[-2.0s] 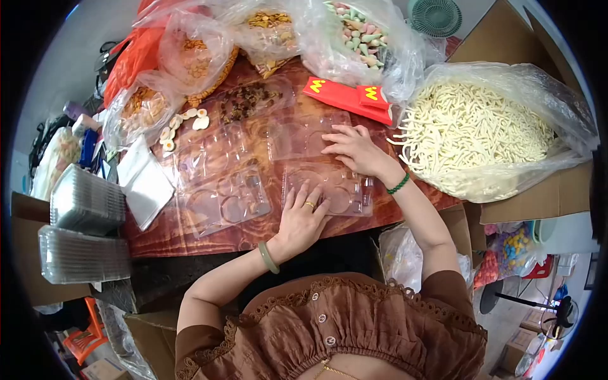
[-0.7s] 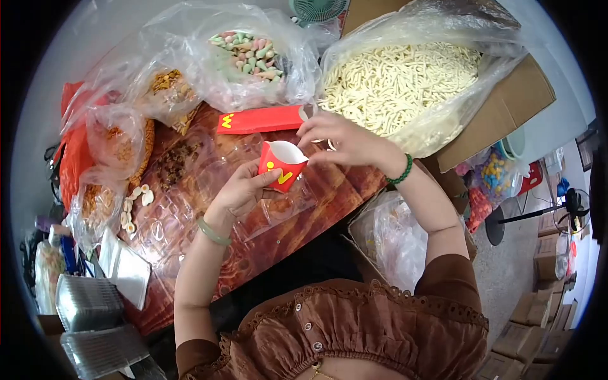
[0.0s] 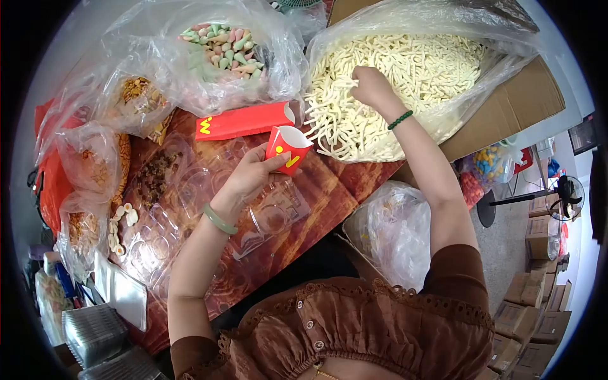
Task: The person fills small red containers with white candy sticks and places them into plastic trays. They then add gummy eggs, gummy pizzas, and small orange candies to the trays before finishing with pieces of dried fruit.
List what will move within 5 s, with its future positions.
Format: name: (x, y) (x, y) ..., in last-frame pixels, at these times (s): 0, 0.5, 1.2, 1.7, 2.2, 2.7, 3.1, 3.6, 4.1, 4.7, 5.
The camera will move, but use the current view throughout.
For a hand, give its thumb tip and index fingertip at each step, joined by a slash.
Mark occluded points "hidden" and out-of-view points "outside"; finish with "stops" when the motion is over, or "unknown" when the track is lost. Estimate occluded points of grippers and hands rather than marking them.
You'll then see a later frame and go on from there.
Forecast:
small red fry carton: (288, 150) (289, 152) (311, 145) (321, 140) (333, 132) (333, 117) (328, 116) (333, 120) (328, 121) (333, 136) (324, 136)
bunch of white candy sticks: hidden (324, 106) (339, 102) (343, 101) (349, 84) (338, 97) (335, 100) (337, 106) (333, 104) (339, 120) (329, 119)
left hand: (288, 151)/(292, 146) (290, 154)/(293, 150) (312, 145)/(314, 143) (321, 140)/(323, 139) (336, 130)/(335, 130) (339, 113)/(339, 114) (336, 115)/(335, 112) (339, 120)/(341, 114) (330, 120)/(339, 111) (335, 138)/(341, 125) (327, 137)/(329, 124)
right hand: (354, 90)/(355, 81) (337, 110)/(335, 104) (351, 107)/(356, 98) (343, 112)/(359, 103) (357, 92)/(360, 79) (346, 106)/(338, 92) (343, 106)/(343, 99) (339, 106)/(340, 101) (357, 102)/(348, 97) (348, 91)/(346, 96) (349, 110)/(350, 99)

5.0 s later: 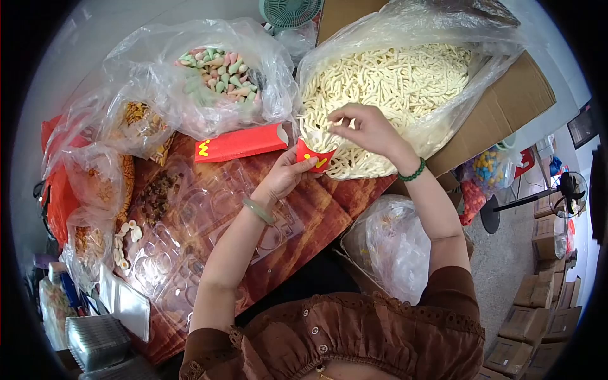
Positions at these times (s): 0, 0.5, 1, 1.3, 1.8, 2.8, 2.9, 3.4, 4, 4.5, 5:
small red fry carton: (314, 156) (304, 162) (288, 175) (256, 186) (193, 209) stops
small red fry carton: hidden hidden hidden hidden hidden (282, 135) (279, 135) (293, 112) (279, 127) (288, 151) (300, 158)
bunch of white candy sticks: (317, 139) (304, 151) (290, 165) (252, 169) (227, 181) (194, 199) stops
left hand: (315, 157)/(318, 143) (311, 165)/(310, 151) (287, 183)/(288, 164) (259, 192)/(261, 176) (200, 227)/(165, 207) (273, 156)/(266, 123) (277, 157)/(270, 121) (280, 142)/(269, 103) (280, 127)/(279, 120) (288, 154)/(286, 145) (303, 158)/(300, 151)
right hand: (334, 130)/(335, 118) (311, 150)/(309, 145) (283, 164)/(277, 154) (269, 187)/(260, 182) (188, 203)/(189, 197) (284, 147)/(288, 144) (281, 147)/(285, 145) (313, 123)/(315, 120) (332, 153)/(325, 137) (333, 135)/(338, 121) (318, 129)/(334, 124)

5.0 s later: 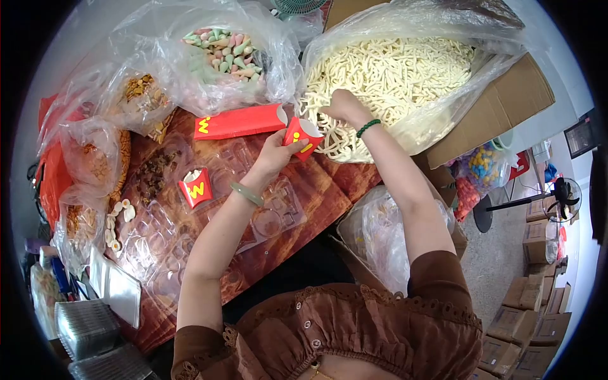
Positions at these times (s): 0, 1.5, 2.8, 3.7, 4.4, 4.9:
small red fry carton: (303, 138) (336, 118) (328, 123) (282, 140) (217, 187) (238, 236)
bunch of white candy sticks: hidden (342, 108) (334, 113) hidden (218, 161) (224, 181)
left hand: (306, 138)/(303, 132) (341, 119)/(338, 111) (330, 125)/(328, 111) (287, 142)/(283, 125) (226, 190)/(217, 171) (252, 254)/(204, 222)
right hand: (322, 111)/(337, 108) (343, 107)/(340, 98) (340, 114)/(337, 108) (288, 128)/(285, 124) (224, 189)/(214, 182) (228, 224)/(229, 219)

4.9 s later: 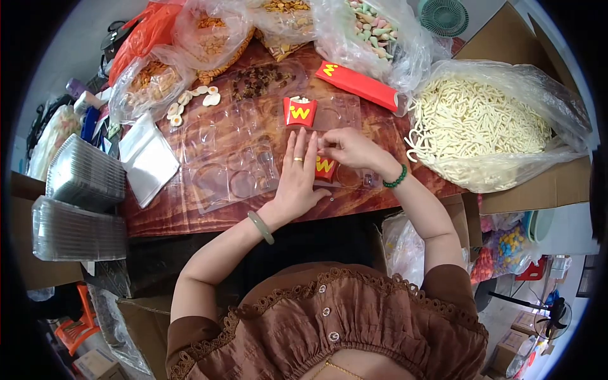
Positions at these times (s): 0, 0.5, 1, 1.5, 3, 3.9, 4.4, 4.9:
small red fry carton: (325, 167) (337, 165) stops
small red fry carton: hidden (398, 103) (397, 101) (436, 98) (406, 97) (424, 124) stops
stack of nested red fry cartons: (357, 85) (357, 85) (352, 80) (374, 81) (410, 77) stops
bunch of white candy sticks: (341, 116) (333, 135) (325, 151) (325, 151) (325, 151) hidden hidden hidden
left hand: (326, 191)/(313, 134) (349, 125)/(352, 87) (384, 117)/(399, 86) (404, 112)/(413, 80) (409, 96)/(405, 90) (428, 124)/(426, 120) (427, 122)/(424, 120) (423, 122)/(422, 120)
right hand: (322, 152)/(324, 149) (400, 104)/(401, 102) (394, 111)/(399, 113) (442, 113)/(444, 112) (438, 119)/(439, 116) (446, 118)/(452, 118) (439, 127)/(449, 115) (444, 123)/(447, 120)

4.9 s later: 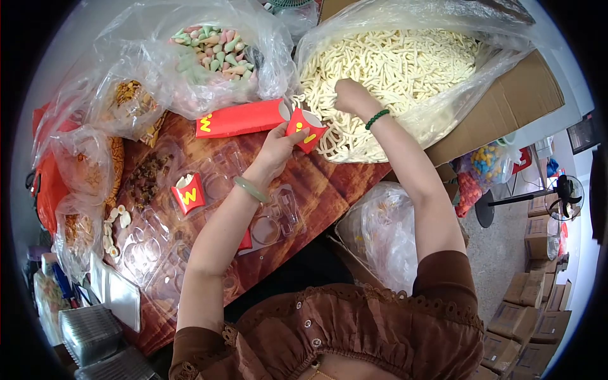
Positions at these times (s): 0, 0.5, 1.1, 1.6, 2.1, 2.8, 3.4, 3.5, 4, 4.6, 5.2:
small red fry carton: (306, 129) (302, 132) (306, 131) (321, 114) (324, 111) (323, 120) (307, 139) (300, 144) (257, 171) (198, 209) (171, 224)
bunch of white candy sticks: (326, 98) (314, 99) (323, 93) (325, 98) (333, 101) (326, 103) (309, 122) (303, 128) (256, 154) (195, 196) (166, 212)
left hand: (307, 127)/(307, 123) (303, 130)/(302, 124) (305, 128)/(306, 122) (325, 112)/(323, 107) (329, 112)/(323, 96) (322, 124)/(321, 105) (308, 148)/(305, 120) (302, 154)/(297, 124) (261, 182)/(252, 155) (205, 220)/(187, 196) (178, 233)/(162, 211)
right hand: (340, 103)/(343, 97) (325, 100)/(327, 98) (329, 95)/(340, 95) (336, 103)/(330, 93) (335, 100)/(331, 91) (340, 112)/(334, 99) (325, 115)/(321, 112) (320, 121)/(318, 119) (266, 151)/(265, 138) (187, 174)/(194, 172) (161, 208)/(160, 202)

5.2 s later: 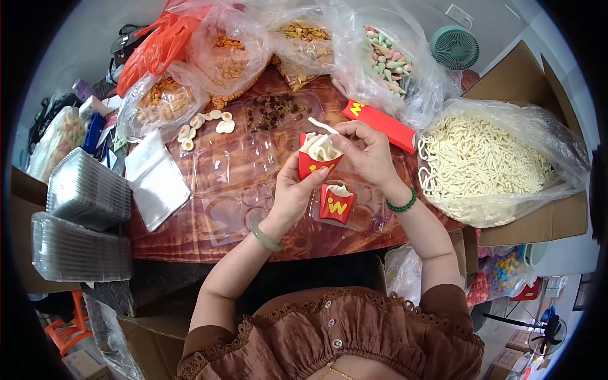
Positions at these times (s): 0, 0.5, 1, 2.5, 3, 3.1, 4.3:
small red fry carton: (318, 159) (306, 175) (273, 183) (216, 169) stops
small red fry carton: hidden hidden hidden (414, 140) (424, 144) (433, 145) (418, 142)
stack of nested red fry cartons: (380, 124) (380, 124) (380, 124) (380, 124) (373, 118) (374, 117) (398, 124)
bunch of white candy sticks: (320, 146) (305, 159) (277, 167) (214, 156) stops
left hand: (324, 170)/(315, 144) (316, 183)/(307, 162) (283, 191)/(273, 168) (397, 155)/(413, 133) (406, 157)/(418, 127) (405, 155)/(417, 123) (419, 150)/(417, 142)
right hand: (334, 141)/(331, 135) (329, 174)/(323, 165) (280, 203)/(283, 200) (413, 151)/(414, 151) (428, 161)/(430, 161) (435, 162)/(437, 162) (446, 150)/(456, 146)

